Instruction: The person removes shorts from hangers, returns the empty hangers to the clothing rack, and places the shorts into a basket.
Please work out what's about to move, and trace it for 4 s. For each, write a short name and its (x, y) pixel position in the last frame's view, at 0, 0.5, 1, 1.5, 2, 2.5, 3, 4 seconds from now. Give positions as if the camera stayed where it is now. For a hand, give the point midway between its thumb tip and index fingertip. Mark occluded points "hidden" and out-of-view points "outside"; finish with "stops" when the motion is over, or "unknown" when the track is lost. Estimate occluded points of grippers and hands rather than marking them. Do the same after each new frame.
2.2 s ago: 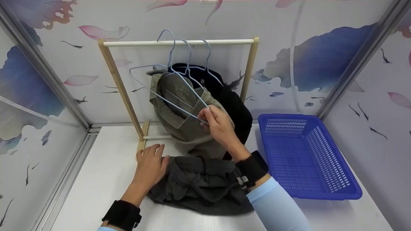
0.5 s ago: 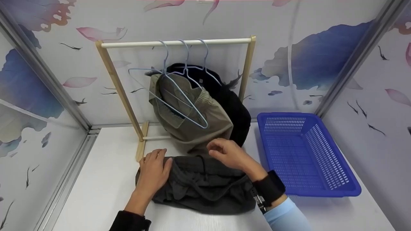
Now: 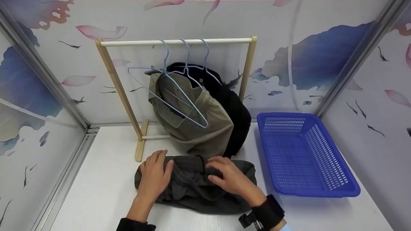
dark gray shorts: (196, 184) (195, 183) (194, 183) (194, 182) (195, 181) (195, 181) (199, 182) (212, 183)
left hand: (174, 156) (177, 158) (177, 161) (178, 161) (181, 162) (178, 163) (177, 162) (185, 166)
right hand: (211, 171) (206, 179) (199, 184) (195, 187) (197, 183) (205, 175) (214, 173) (239, 166)

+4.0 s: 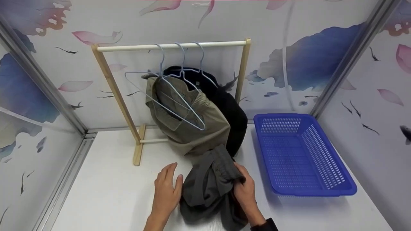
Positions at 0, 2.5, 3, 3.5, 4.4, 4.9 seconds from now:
dark gray shorts: (211, 185) hidden hidden hidden (284, 153) (280, 152)
left hand: (183, 168) (209, 176) (209, 176) (208, 176) (209, 175) (207, 172)

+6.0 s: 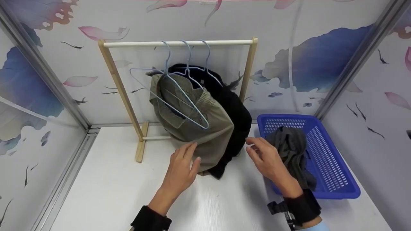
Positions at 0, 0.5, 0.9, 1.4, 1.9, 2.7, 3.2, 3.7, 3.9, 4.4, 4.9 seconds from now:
khaki shorts: (193, 121) (193, 121) (193, 121) (193, 121) (192, 120) (192, 121) (193, 121) (196, 122) (197, 122) (199, 124) (200, 127)
light blue wire hanger: (188, 78) (188, 78) (188, 78) (188, 78) (188, 78) (188, 79) (190, 79) (194, 79) (196, 80) (200, 86) (202, 92)
left hand: (202, 150) (201, 144) (198, 139) (197, 137) (197, 136) (197, 138) stops
right hand: (249, 144) (242, 133) (239, 125) (228, 119) (225, 119) (224, 117) (228, 117) (235, 120) (236, 121) (239, 125) (240, 129)

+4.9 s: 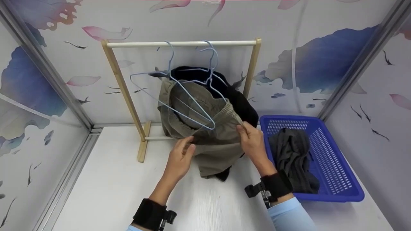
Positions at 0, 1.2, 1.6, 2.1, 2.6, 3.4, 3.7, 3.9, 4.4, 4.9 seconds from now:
khaki shorts: (202, 128) (206, 136) (208, 140) (208, 147) (207, 155) (207, 162) (208, 166) (208, 167) (208, 171) (206, 173)
light blue wire hanger: (205, 92) (212, 112) (212, 118) (212, 130) (211, 138) (212, 147) (213, 149) (212, 152) (209, 156) (208, 159)
left hand: (198, 141) (194, 144) (192, 146) (189, 149) (187, 150) (182, 147) (183, 145) (184, 145) (183, 146) (182, 149)
right hand: (243, 130) (250, 147) (251, 152) (250, 162) (250, 170) (251, 177) (253, 180) (254, 181) (252, 183) (251, 185)

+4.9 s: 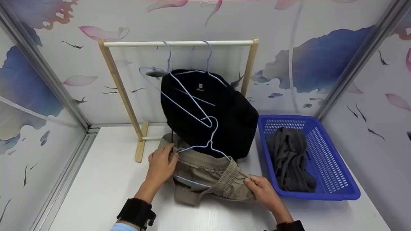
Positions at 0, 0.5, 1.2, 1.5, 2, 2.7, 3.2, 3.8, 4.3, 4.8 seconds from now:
khaki shorts: (204, 173) (203, 174) (200, 175) (198, 175) (196, 176) (197, 177) (199, 178) (199, 177) (200, 174) (200, 171)
light blue wire hanger: (205, 158) (204, 161) (203, 163) (203, 165) (201, 167) (210, 168) (213, 170) (212, 169) (214, 161) (214, 156)
left hand: (179, 149) (179, 152) (178, 157) (177, 160) (174, 165) (182, 162) (185, 165) (179, 160) (177, 154) (178, 147)
right hand: (249, 184) (249, 185) (249, 183) (246, 180) (238, 172) (228, 164) (229, 169) (229, 168) (230, 160) (231, 154)

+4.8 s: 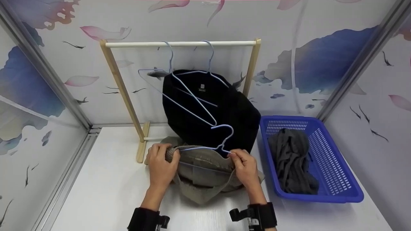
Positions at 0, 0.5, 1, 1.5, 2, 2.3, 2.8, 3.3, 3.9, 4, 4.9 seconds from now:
left hand: (179, 148) (178, 145) (176, 141) (174, 143) (172, 144) (169, 146) (166, 146) (168, 145) (169, 150) (169, 150) (167, 155)

